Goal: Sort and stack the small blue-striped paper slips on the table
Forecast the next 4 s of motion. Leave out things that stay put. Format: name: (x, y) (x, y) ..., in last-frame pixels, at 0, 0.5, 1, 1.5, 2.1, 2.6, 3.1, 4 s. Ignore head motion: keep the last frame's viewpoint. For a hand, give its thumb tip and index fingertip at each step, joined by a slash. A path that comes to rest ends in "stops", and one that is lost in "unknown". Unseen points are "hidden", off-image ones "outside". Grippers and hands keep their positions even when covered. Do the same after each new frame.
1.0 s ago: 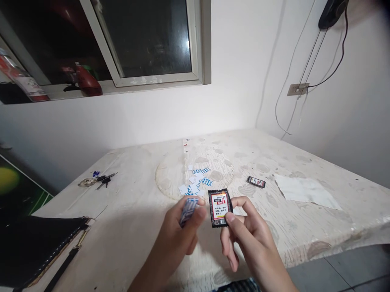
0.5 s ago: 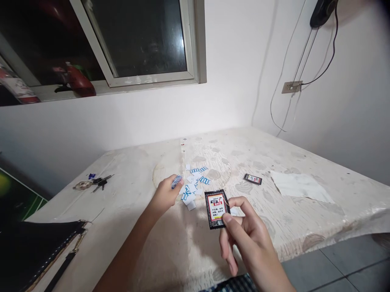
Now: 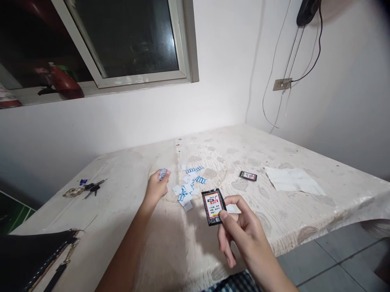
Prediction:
black packet with printed label: (214, 207) (245, 190) (249, 193) stops
stack of blue-striped paper slips: (158, 181) (148, 179) (151, 184) (159, 185) (162, 185) (183, 189) (189, 192) (188, 190)
blue-striped paper slip: (200, 180) (200, 180) (200, 180) (198, 180) (198, 175) (189, 178) (184, 185) hidden
right hand: (222, 209)/(222, 209) (249, 187)/(252, 192) (205, 182)/(206, 183) (205, 182)/(204, 182) (203, 181)/(198, 168) (192, 175)/(191, 170) (191, 182)/(189, 178) (193, 181)/(189, 181)

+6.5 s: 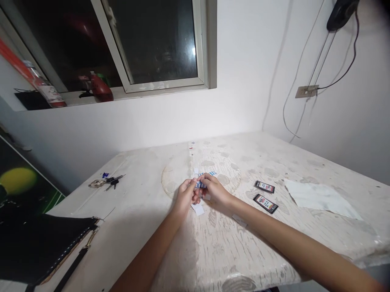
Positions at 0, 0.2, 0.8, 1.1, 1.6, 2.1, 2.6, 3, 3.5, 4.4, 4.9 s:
stack of blue-striped paper slips: (199, 184) (203, 183) (202, 184) (203, 183) (204, 181) (206, 181) (208, 180) (205, 181) (205, 183) (197, 176) (193, 175)
left hand: (199, 178)/(199, 185) (201, 177)/(201, 184) (202, 182)/(200, 183) (203, 184)/(200, 180) (208, 187)/(205, 177) (207, 185)/(206, 176) (205, 182)/(205, 178) (201, 178)/(202, 179) (206, 185)/(203, 184) (200, 179)/(194, 177) (195, 179)/(191, 176)
right hand: (199, 181)/(198, 180) (202, 176)/(202, 178) (205, 184)/(202, 180) (206, 184)/(204, 176) (208, 182)/(205, 176) (211, 183)/(204, 177) (212, 183)/(205, 177) (210, 180)/(202, 177) (220, 184)/(215, 168) (253, 208)/(248, 184) unknown

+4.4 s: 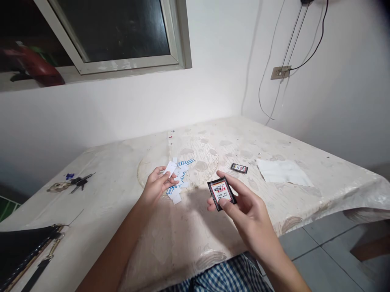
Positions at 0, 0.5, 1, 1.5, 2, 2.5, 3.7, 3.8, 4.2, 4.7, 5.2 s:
stack of blue-striped paper slips: (170, 169) (167, 168) (160, 165) (148, 165) (148, 166) (171, 174) (176, 183) (177, 184) (177, 183) (177, 181) (179, 180)
left hand: (173, 171)/(167, 170) (169, 172)/(165, 169) (161, 170)/(158, 166) (151, 169)/(147, 167) (151, 169)/(146, 168) (171, 178)/(170, 177) (177, 177)/(180, 179) (178, 178)/(181, 179) (179, 191)/(181, 178) (178, 190)/(181, 175) (179, 188)/(181, 176)

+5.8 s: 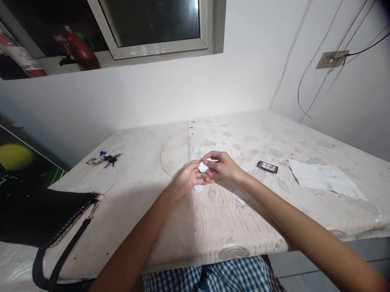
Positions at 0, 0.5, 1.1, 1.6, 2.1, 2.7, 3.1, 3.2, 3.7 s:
stack of blue-striped paper slips: (203, 167) (204, 162) (202, 163) (203, 164) (203, 160) (197, 168) (192, 162) (191, 159) (188, 158)
left hand: (203, 164)/(206, 165) (204, 160)/(211, 162) (201, 160)/(202, 163) (202, 160)/(201, 165) (203, 166)/(202, 164) (202, 169)/(204, 163) (195, 166)/(198, 158) (194, 165)/(197, 158) (190, 163)/(195, 150)
right hand: (205, 161)/(202, 162) (207, 158)/(204, 156) (205, 159)/(200, 157) (202, 164)/(199, 161) (206, 161)/(203, 155) (209, 172)/(190, 163) (214, 161)/(200, 151) (214, 160)/(201, 150) (208, 155)/(198, 155)

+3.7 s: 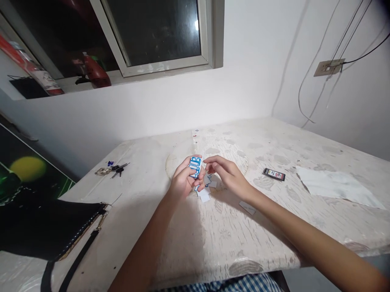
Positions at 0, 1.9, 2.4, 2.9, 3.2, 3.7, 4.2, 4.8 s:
stack of blue-striped paper slips: (195, 166) (202, 170) (199, 169) (185, 167) (179, 169) (177, 170) (180, 170) (181, 170)
left hand: (197, 171)/(202, 159) (201, 177)/(208, 163) (202, 173)/(205, 166) (185, 160)/(189, 164) (180, 163)/(181, 167) (180, 164)/(180, 168) (182, 164)/(183, 167) (184, 162)/(185, 167)
right hand: (214, 164)/(204, 163) (261, 163)/(259, 166) unknown

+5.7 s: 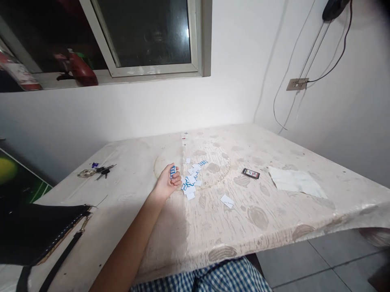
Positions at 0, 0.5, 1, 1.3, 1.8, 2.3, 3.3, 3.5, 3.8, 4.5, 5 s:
stack of blue-striped paper slips: (173, 171) (170, 172) (171, 172) (168, 171) (176, 173) (188, 183) (166, 170) (167, 170) (169, 171) (175, 174) (181, 174)
blue-striped paper slip: (204, 162) (204, 162) (204, 162) (204, 162) (200, 160) (188, 179) hidden hidden hidden hidden hidden
blue-striped paper slip: hidden hidden hidden hidden hidden hidden (185, 183) (185, 183) (184, 186) (191, 166) hidden
left hand: (175, 166)/(176, 170) (174, 166)/(174, 170) (174, 166)/(173, 170) (171, 165)/(172, 169) (176, 164)/(180, 170) (189, 171)/(193, 174) (166, 166)/(167, 165) (168, 167)/(169, 166) (169, 167)/(170, 167) (175, 168)/(178, 170) (177, 168)/(183, 173)

